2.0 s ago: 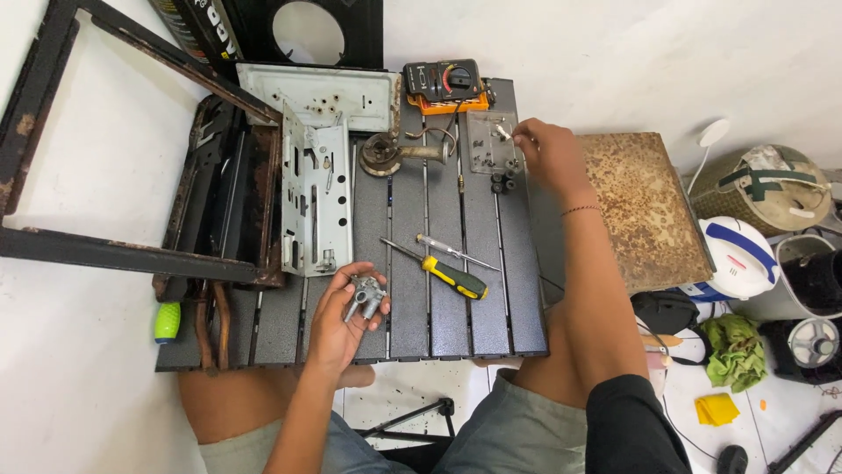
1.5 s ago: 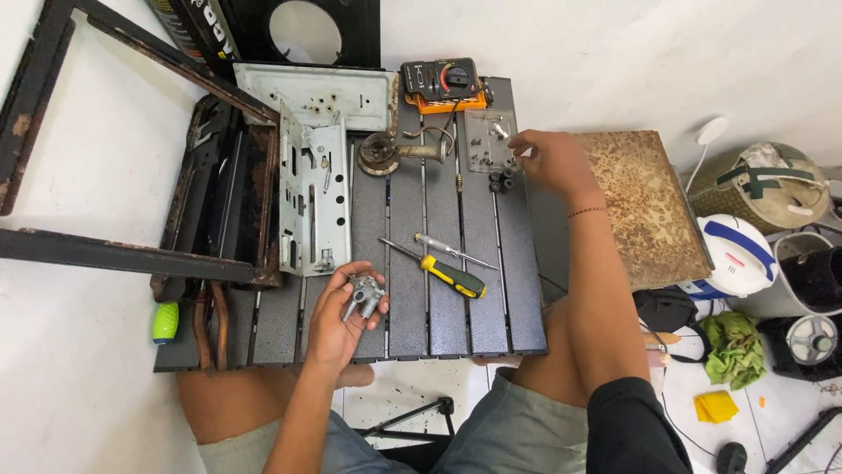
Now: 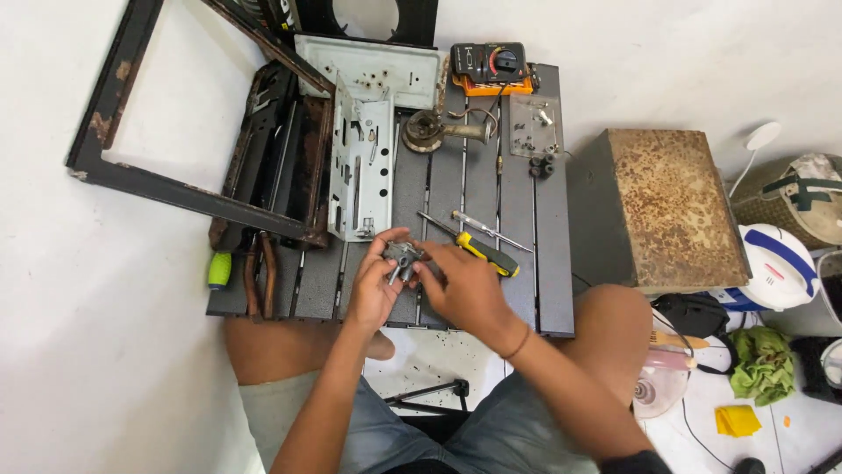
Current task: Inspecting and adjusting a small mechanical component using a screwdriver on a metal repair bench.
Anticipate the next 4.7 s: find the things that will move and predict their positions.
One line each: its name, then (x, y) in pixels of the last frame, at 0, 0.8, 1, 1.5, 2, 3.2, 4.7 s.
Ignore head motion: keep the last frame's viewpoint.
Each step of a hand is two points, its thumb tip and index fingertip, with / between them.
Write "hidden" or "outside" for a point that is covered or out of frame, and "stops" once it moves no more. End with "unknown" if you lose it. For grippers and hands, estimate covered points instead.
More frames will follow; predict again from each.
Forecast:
small gray metal gas valve: (401, 258) (427, 259) (423, 256) (407, 252) (393, 253) stops
yellow and black screwdriver: (468, 242) (468, 242) (468, 242) (468, 242) (468, 242) (468, 242) (476, 265)
thin clear tester screwdriver: (489, 230) (489, 230) (489, 230) (489, 230) (488, 231) (507, 212) (536, 221)
left hand: (393, 263)/(402, 231) (412, 257)/(426, 237) (412, 258)/(423, 233) (404, 263)/(404, 235) (377, 257)/(405, 238) (405, 270)/(404, 239) (403, 267)/(399, 238)
right hand: (416, 267)/(416, 248) (453, 246)/(447, 242) (448, 248)/(441, 241) (475, 236)/(475, 226) (510, 245)/(507, 237) (512, 220)/(515, 220) (488, 268)/(475, 265)

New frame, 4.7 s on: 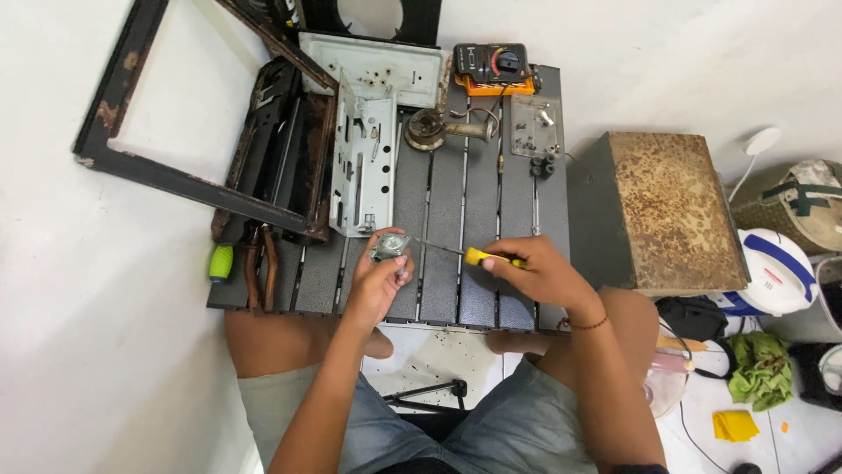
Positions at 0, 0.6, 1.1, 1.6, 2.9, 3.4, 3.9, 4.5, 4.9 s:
small gray metal gas valve: (391, 248) (389, 246) (391, 248) (394, 250) (407, 256) (401, 251) (410, 254) (406, 253) (397, 251)
yellow and black screwdriver: (476, 257) (461, 265) (466, 269) (476, 268) (502, 272) (503, 270) (509, 272) (505, 265) (519, 263)
left hand: (404, 261)/(400, 232) (396, 259)/(395, 230) (398, 262)/(400, 231) (402, 265)/(400, 232) (429, 274)/(413, 243) (424, 267)/(407, 236) (427, 261)/(419, 240) (418, 254)/(415, 239) (404, 246)/(410, 235)
right hand: (488, 263)/(476, 260) (491, 267)/(478, 265) (484, 273)/(470, 270) (484, 270)/(472, 268) (500, 262)/(505, 289) (490, 260)/(490, 286) (495, 254)/(501, 289) (497, 246)/(518, 280) (502, 251)/(511, 282)

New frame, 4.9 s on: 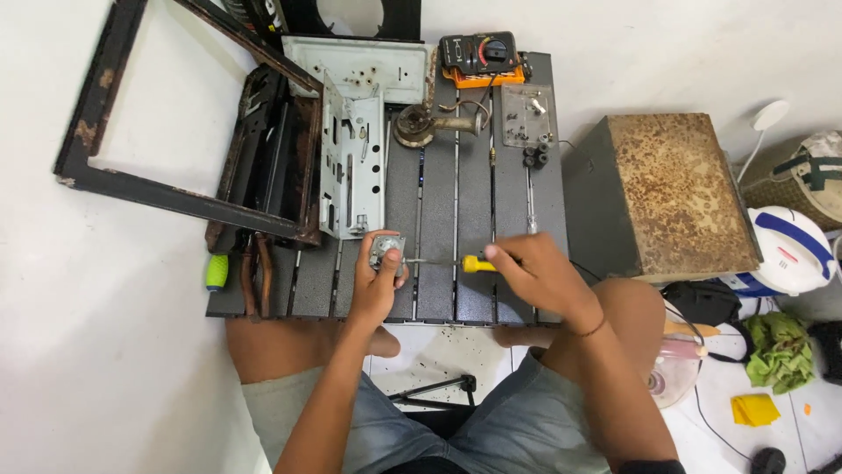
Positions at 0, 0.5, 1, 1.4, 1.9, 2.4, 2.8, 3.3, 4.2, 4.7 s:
left hand: (393, 247)/(400, 235) (394, 249)/(398, 236) (394, 247)/(398, 235) (391, 247)/(396, 235) (389, 247)/(393, 234) (386, 248)/(392, 234) (394, 256)/(381, 232) stops
right hand: (491, 246)/(503, 277) (485, 260)/(486, 284) (490, 251)/(494, 274) (488, 250)/(490, 275) (490, 248)/(491, 266) (485, 254)/(489, 258) (494, 243)/(495, 255) (499, 250)/(503, 262) (488, 244)/(485, 243) (496, 239)/(497, 261)

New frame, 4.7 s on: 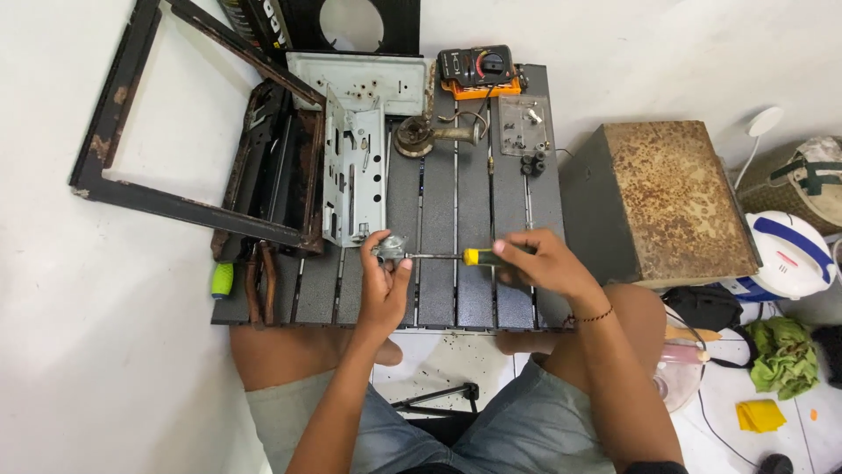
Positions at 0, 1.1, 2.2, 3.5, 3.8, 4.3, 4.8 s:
yellow and black screwdriver: (474, 257) (474, 252) (476, 251) (463, 222) stops
left hand: (402, 262)/(387, 235) (405, 261)/(387, 237) (405, 262)/(389, 239) (416, 267)/(406, 241) stops
right hand: (495, 245)/(497, 266) (488, 256)/(495, 246) (487, 270)/(490, 243) (440, 263)/(439, 241) (425, 267)/(417, 257) (419, 271)/(413, 259) (416, 266)/(418, 258)

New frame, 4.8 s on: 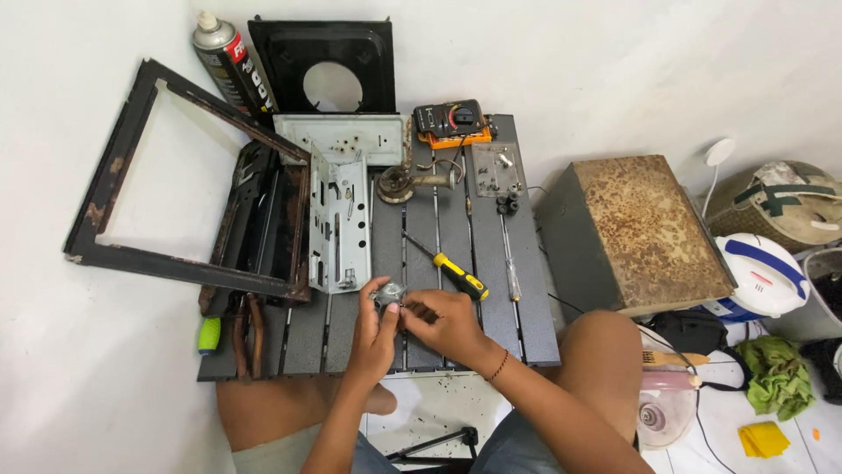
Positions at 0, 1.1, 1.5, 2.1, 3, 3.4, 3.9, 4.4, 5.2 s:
yellow and black screwdriver: (445, 265) (445, 265) (445, 265) (445, 265) (445, 265) (444, 264) (449, 265) (427, 291) (433, 284)
tiny screw: hidden (418, 285) (420, 287) (495, 162) hidden hidden hidden hidden hidden
left hand: (396, 308)/(391, 283) (381, 302)/(386, 281) (383, 307)/(381, 281) (391, 306)/(389, 281) (398, 314)/(390, 284) (401, 310)/(389, 278) (391, 308)/(381, 277) (374, 306)/(378, 285) (389, 316)/(390, 283)
right hand: (398, 310)/(400, 302) (422, 287)/(420, 286) (427, 285)/(423, 279) (497, 163)/(494, 166) (498, 168)/(504, 182) (453, 290)/(468, 273) (462, 282)/(453, 284) (407, 312)/(409, 309) (436, 290)/(423, 291)

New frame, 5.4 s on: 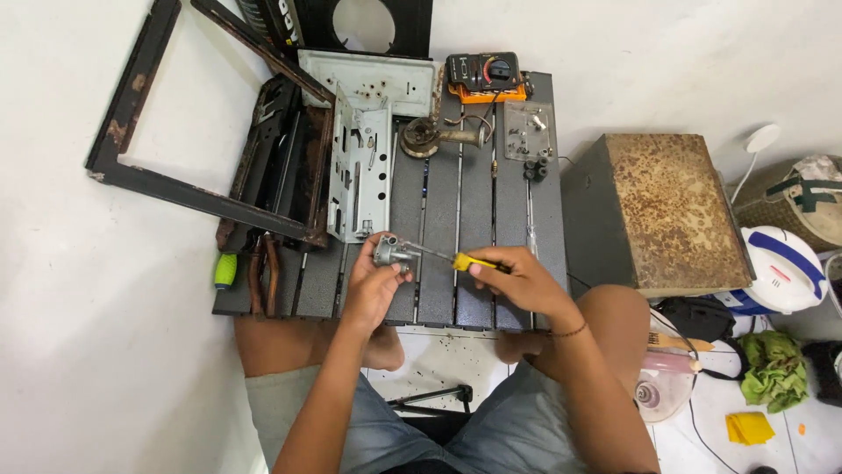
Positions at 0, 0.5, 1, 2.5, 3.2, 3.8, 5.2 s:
small gray metal gas valve: (391, 252) (394, 255) (395, 256) (397, 260) (390, 259) (388, 260) (399, 272)
yellow and black screwdriver: (464, 262) (475, 265) (473, 267) (474, 267) (469, 265) (467, 260) (485, 261)
left hand: (397, 268)/(391, 237) (401, 269)/(397, 240) (403, 272)/(397, 243) (413, 266)/(409, 251) (403, 261)/(399, 249) (412, 268)/(398, 247) (428, 288)/(413, 261)
right hand: (473, 264)/(457, 255) (482, 272)/(467, 263) (479, 272)/(465, 264) (480, 260)/(480, 281) (481, 260)/(487, 284) (479, 270)/(485, 268) (494, 265)/(497, 257)

